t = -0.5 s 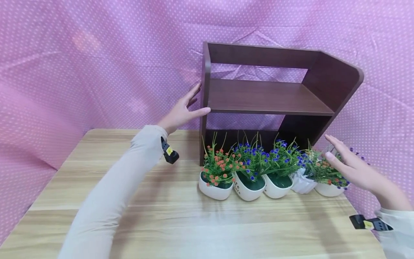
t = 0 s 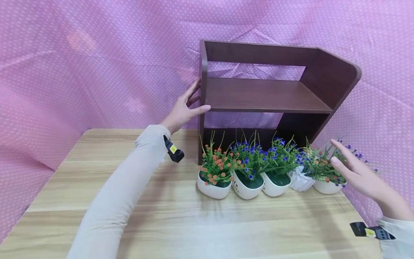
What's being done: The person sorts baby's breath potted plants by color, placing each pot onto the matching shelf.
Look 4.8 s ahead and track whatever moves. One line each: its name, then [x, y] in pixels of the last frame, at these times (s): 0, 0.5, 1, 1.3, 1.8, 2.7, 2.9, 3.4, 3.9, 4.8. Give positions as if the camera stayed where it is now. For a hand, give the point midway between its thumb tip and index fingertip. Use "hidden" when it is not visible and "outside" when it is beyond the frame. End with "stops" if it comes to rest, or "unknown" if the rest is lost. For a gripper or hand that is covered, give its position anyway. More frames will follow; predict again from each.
right hand: [329, 149] [342, 157] [359, 162] [363, 169] [350, 176] [334, 185] [328, 186] [322, 188] [312, 186] [303, 180]

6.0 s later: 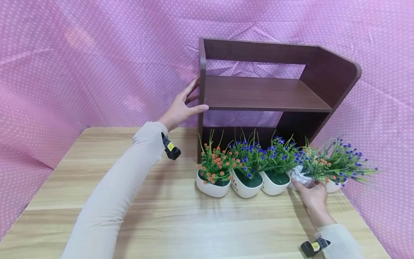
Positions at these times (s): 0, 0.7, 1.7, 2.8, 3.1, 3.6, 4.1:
orange flowers in ribbed white pot: [305, 175] [306, 183] [306, 183] [315, 178] [321, 170] [334, 150] [338, 124]
right hand: [299, 178] [300, 188] [303, 185] [312, 177] [319, 169] [330, 152] [333, 129]

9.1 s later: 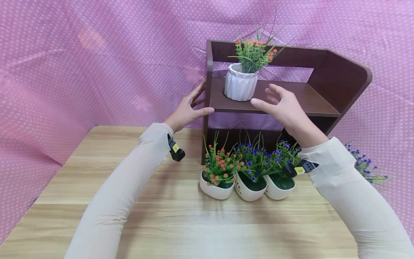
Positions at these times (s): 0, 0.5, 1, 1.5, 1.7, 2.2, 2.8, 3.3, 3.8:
right hand: [258, 91] [262, 109] [261, 130] [257, 152] [256, 160] [250, 174] [238, 186] [234, 194] [231, 194]

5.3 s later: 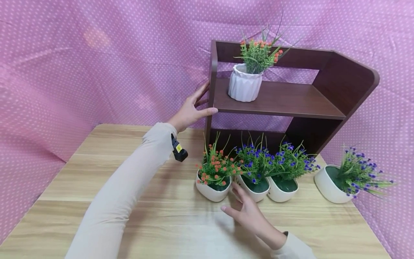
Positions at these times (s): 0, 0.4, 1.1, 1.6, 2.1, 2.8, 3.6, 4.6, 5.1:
orange flowers in smooth oval white pot: [214, 180] [213, 180] [213, 180] [212, 180] [213, 180] [212, 179] [217, 174] [240, 144] [274, 124]
right hand: [224, 192] [222, 191] [219, 186] [214, 184] [214, 185] [216, 184] [221, 180] [241, 158] [271, 138]

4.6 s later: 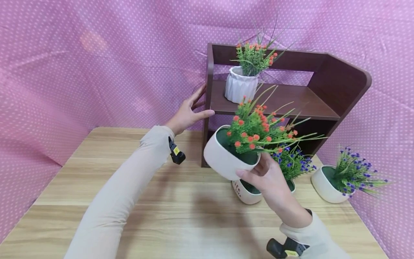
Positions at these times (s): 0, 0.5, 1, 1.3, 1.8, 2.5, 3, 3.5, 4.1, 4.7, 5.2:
orange flowers in smooth oval white pot: [237, 145] [270, 125] [289, 108] [300, 94] [314, 75] [311, 76] [308, 80] stops
right hand: [238, 160] [267, 139] [285, 121] [296, 107] [308, 87] [306, 81] [306, 84] [305, 86] [305, 86] [306, 86] [316, 85]

